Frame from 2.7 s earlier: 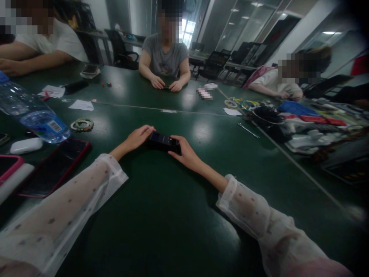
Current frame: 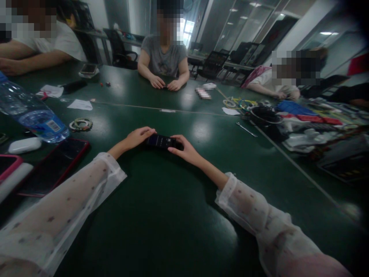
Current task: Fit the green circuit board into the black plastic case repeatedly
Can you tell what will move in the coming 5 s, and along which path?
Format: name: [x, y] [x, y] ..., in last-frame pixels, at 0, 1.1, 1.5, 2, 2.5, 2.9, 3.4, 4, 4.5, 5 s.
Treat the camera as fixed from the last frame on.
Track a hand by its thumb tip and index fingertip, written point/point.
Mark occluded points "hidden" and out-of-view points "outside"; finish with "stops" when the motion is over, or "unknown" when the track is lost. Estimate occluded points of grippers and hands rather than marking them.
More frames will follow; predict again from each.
left hand: [153, 130]/[155, 134] [154, 132]/[154, 134] [155, 131]/[154, 133] [155, 132]/[154, 134] [157, 139]/[156, 134] [155, 147]/[157, 134] stops

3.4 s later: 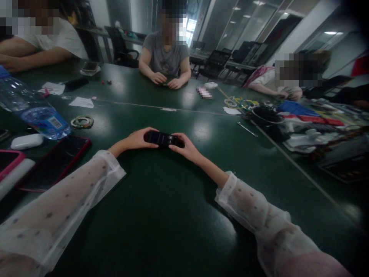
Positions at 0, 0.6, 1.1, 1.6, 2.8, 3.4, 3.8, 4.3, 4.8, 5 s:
black plastic case: [164, 140] [165, 137] [166, 137] [169, 136] [181, 131] [181, 132] [180, 128] stops
right hand: [169, 147]/[171, 136] [171, 142]/[172, 135] [171, 146]/[173, 131] [171, 144]/[175, 132] [181, 140]/[189, 127] [181, 139]/[185, 126] [179, 137]/[186, 123] [179, 137]/[186, 129] stops

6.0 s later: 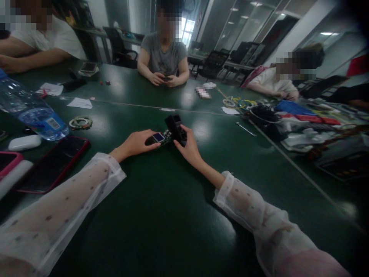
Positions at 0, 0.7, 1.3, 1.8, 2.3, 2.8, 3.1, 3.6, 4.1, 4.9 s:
black plastic case: [176, 129] [179, 126] [182, 124] [181, 125] [181, 125] [180, 125] [180, 126] [177, 128] [175, 132] [174, 132]
left hand: [160, 144]/[159, 135] [159, 143]/[158, 135] [152, 135]/[154, 127] [149, 133]/[154, 123] [151, 133]/[154, 122] [156, 139]/[159, 127] stops
right hand: [175, 141]/[180, 125] [177, 137]/[186, 123] [181, 136]/[190, 122] [180, 136]/[189, 122] [180, 136]/[188, 123] [179, 136]/[188, 123] [179, 136]/[188, 123] [179, 136]/[187, 124] [178, 136]/[185, 126] [178, 137]/[182, 127]

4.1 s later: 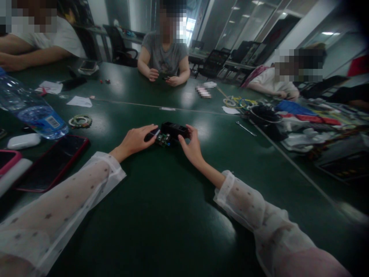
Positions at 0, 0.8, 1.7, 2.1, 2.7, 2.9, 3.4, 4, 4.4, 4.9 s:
black plastic case: [175, 132] [174, 131] [173, 133] [175, 133] [180, 124] [170, 130] [164, 134] [164, 132] [164, 135] [163, 137]
left hand: [156, 137]/[157, 126] [155, 138]/[157, 127] [156, 136]/[158, 124] [158, 139]/[158, 125] [159, 141]/[155, 130] stops
right hand: [178, 135]/[185, 125] [178, 137]/[182, 126] [176, 140]/[179, 129] [176, 140]/[181, 129] [181, 135]/[191, 122] [175, 141]/[182, 122] [173, 143]/[177, 122] [173, 142]/[177, 122] [172, 143]/[171, 127] [169, 146]/[170, 128]

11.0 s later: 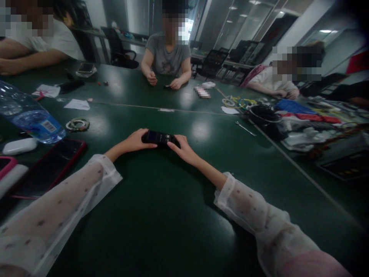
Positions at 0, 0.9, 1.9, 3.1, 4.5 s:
black plastic case: [161, 139] [162, 139] [176, 126] [177, 133] [167, 132]
left hand: [156, 147]/[152, 137] [155, 147]/[153, 136] [154, 147]/[155, 135] [144, 130]/[150, 128] [147, 138]/[150, 140]
right hand: [168, 144]/[167, 139] [167, 148]/[169, 136] [178, 137]/[184, 127] [178, 139]/[185, 127] [173, 141]/[177, 127]

